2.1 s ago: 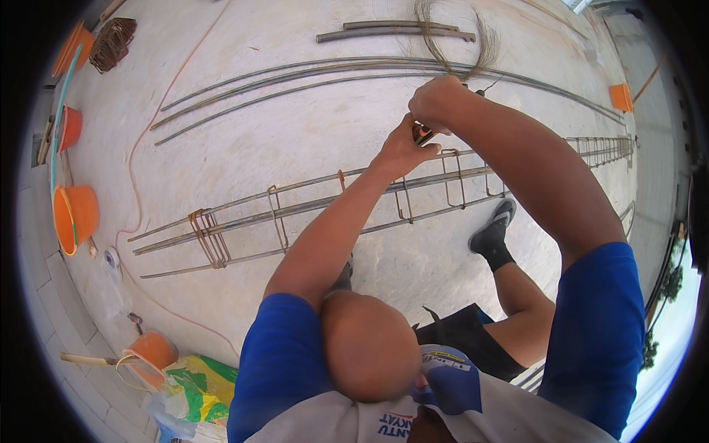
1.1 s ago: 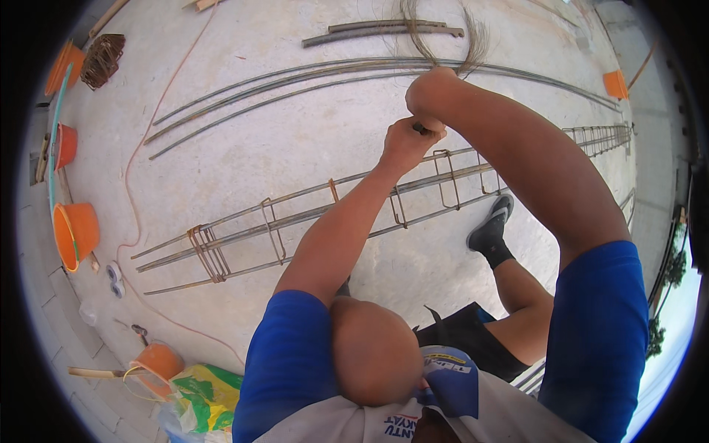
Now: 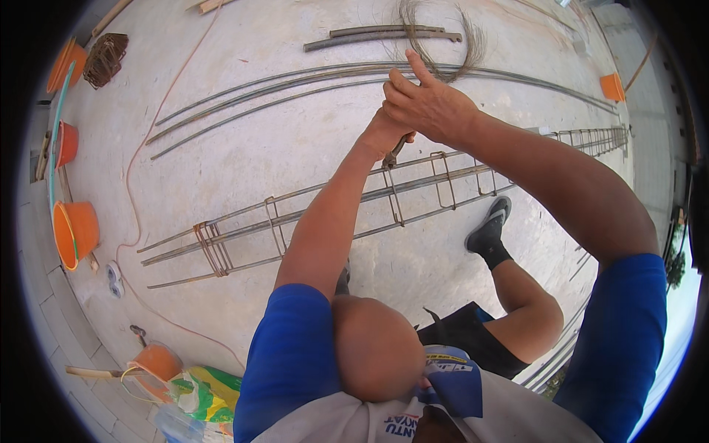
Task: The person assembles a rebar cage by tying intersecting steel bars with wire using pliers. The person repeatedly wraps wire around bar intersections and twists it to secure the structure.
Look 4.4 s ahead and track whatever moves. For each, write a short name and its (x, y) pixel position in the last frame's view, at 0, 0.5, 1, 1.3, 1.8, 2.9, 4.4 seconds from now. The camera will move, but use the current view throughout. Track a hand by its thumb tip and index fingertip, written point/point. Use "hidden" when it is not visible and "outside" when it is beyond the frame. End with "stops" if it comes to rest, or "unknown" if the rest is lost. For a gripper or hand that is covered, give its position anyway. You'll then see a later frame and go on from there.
black pliers with orange bands: (399, 142) (410, 142) (421, 141) (460, 176) (441, 231) (369, 265) (422, 193)
rectangular steel stirrup: (276, 227) (276, 227) (276, 227) (276, 227) (274, 229) (335, 212) (280, 231)
left hand: (426, 121)/(420, 128) (433, 128)/(417, 123) (407, 136)/(400, 129) (310, 220)/(305, 214) (285, 235)/(279, 237) (334, 177)/(330, 168) (280, 219)/(280, 200)
right hand: (405, 111)/(398, 100) (432, 125)/(422, 114) (456, 128)/(458, 122) (499, 193)/(505, 201) (463, 261)/(454, 259) (376, 296)/(380, 301) (450, 245)/(440, 231)

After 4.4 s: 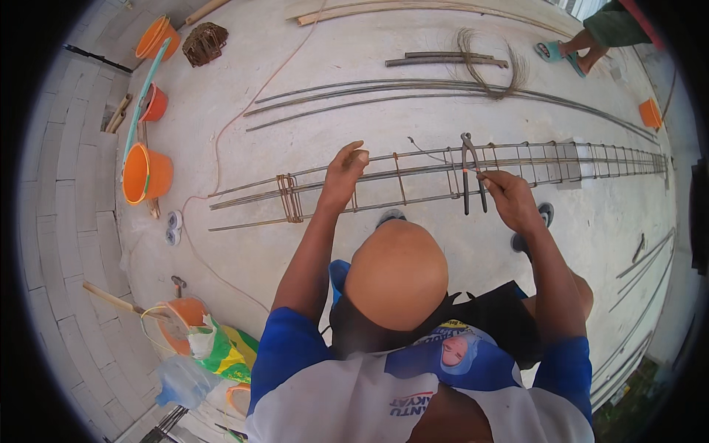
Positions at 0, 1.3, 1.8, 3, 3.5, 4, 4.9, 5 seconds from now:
thin piece of tie wire: (441, 158) (412, 179) hidden (404, 175) (384, 195) (409, 202) (399, 198) (398, 198)
left hand: (361, 156)/(360, 150) (328, 214)/(327, 170) (382, 294)/(385, 302) (305, 157)/(307, 143) (370, 192)/(369, 181) (402, 204)/(402, 190) (398, 187)/(397, 179) (392, 184)/(390, 173)
right hand: (488, 180)/(480, 173) (459, 197)/(454, 184) (384, 119)/(390, 115) (407, 184)/(400, 173) (400, 207)/(394, 199) (412, 221)/(409, 211) (399, 205)/(398, 204) (400, 205)/(396, 206)

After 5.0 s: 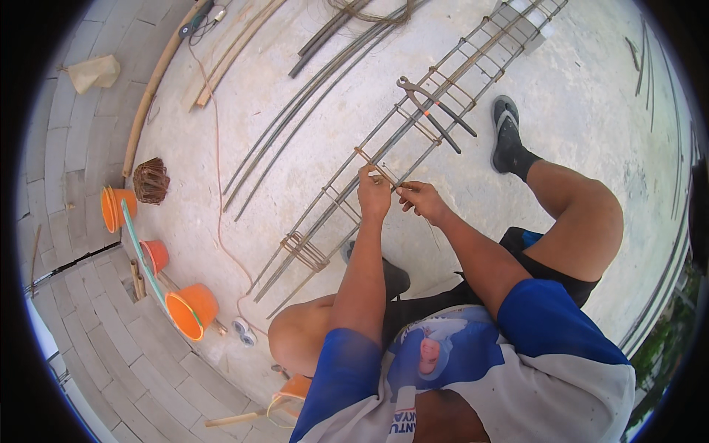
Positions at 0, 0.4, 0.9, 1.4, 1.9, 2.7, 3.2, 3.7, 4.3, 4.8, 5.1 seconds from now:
left hand: (380, 177)/(372, 168) (362, 151)/(357, 144) (361, 149)/(355, 142) (399, 183)/(392, 169) (396, 173)/(396, 171) (400, 186)/(401, 181) (400, 188)/(400, 181) (402, 188)/(396, 184) (393, 180)/(391, 172) (391, 184)/(392, 181) (395, 179)/(397, 174)
right hand: (400, 190)/(399, 192) (399, 189)/(396, 192) (404, 189)/(401, 188) (407, 191)/(400, 184) (404, 185)/(402, 185) (406, 184)/(405, 185) (411, 188)/(406, 188) stops

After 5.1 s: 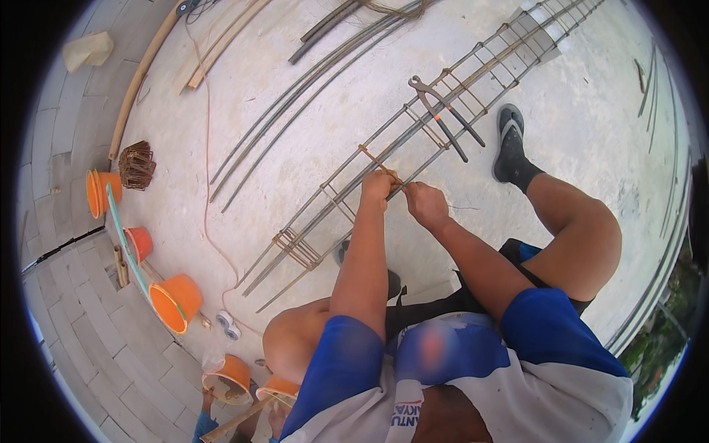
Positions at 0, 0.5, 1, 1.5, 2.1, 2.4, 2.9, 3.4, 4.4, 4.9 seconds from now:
black pliers with orange bands: (442, 112) (442, 112) (442, 112) (442, 112) (442, 112) (442, 112) (445, 110) (444, 189) (437, 202) (440, 217)
thin piece of tie wire: (401, 186) (402, 188) (402, 190) (414, 190) (417, 187) (430, 210) (436, 220) (416, 181) (443, 212) hidden
left hand: (394, 179)/(396, 174) (390, 186)/(395, 181) (397, 189)/(401, 185) (404, 180)/(405, 179) (410, 176)/(409, 179) (410, 177)/(408, 178) (413, 193)/(419, 195) (422, 188)/(425, 185) (427, 180)/(429, 180) (436, 206)/(429, 180)
right hand: (411, 193)/(409, 192) (408, 191)/(408, 189) (402, 189)/(410, 185) (419, 195)/(421, 191) (422, 194)/(430, 195) (424, 175)/(433, 173) (450, 125)/(460, 120) (466, 196)/(459, 184) (448, 209)/(459, 201) (439, 218)/(450, 227)

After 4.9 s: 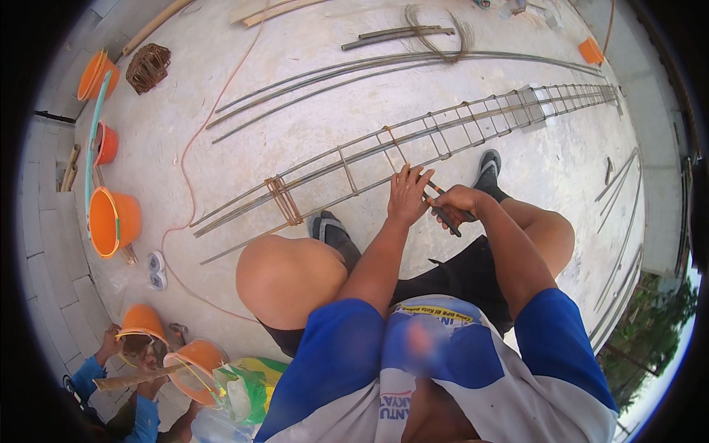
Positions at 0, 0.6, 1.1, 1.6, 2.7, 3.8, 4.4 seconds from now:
black pliers with orange bands: (434, 199) (444, 184) (445, 186) (440, 190) (434, 188) stops
left hand: (426, 197)/(431, 170) (435, 187)/(440, 180) (442, 185)/(442, 179) (442, 196)/(439, 175) (442, 197)/(429, 174) (449, 189)/(446, 182) (441, 197)/(433, 174)
right hand: (432, 201)/(436, 215) (452, 190)/(460, 180) (451, 205)/(453, 192) (451, 205)/(455, 196) (444, 211)/(454, 206) (450, 196)/(452, 190) (438, 210)/(446, 210)

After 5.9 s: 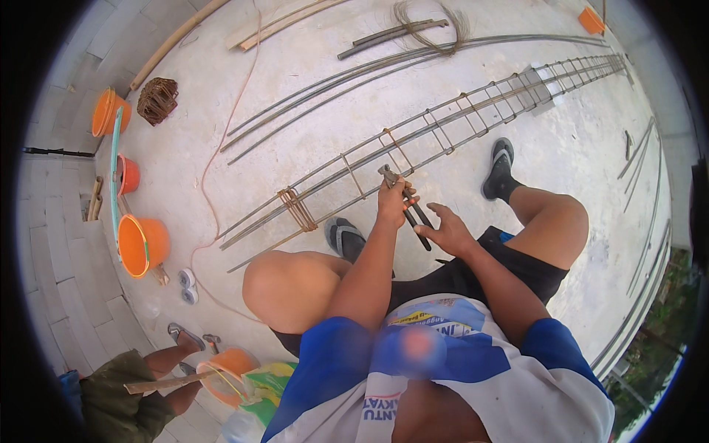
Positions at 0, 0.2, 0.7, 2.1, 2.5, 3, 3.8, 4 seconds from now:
black pliers with orange bands: (408, 204) (423, 196) (401, 196) (431, 201) stops
thin piece of tie wire: hidden (436, 176) (466, 138) (407, 159) (435, 110) (438, 141) (417, 136) (397, 132)
left hand: (402, 178)/(401, 177) (425, 171)/(429, 163) (414, 175)/(413, 170) (372, 157)/(366, 167) (354, 111)/(342, 111) (394, 133)/(386, 139) stops
right hand: (423, 230)/(429, 208) (427, 185)/(429, 180) (463, 140)/(463, 139) (442, 160)/(438, 164) (468, 141)/(462, 145) (465, 163)/(462, 167) (433, 151)/(433, 153) (412, 142)/(410, 145)

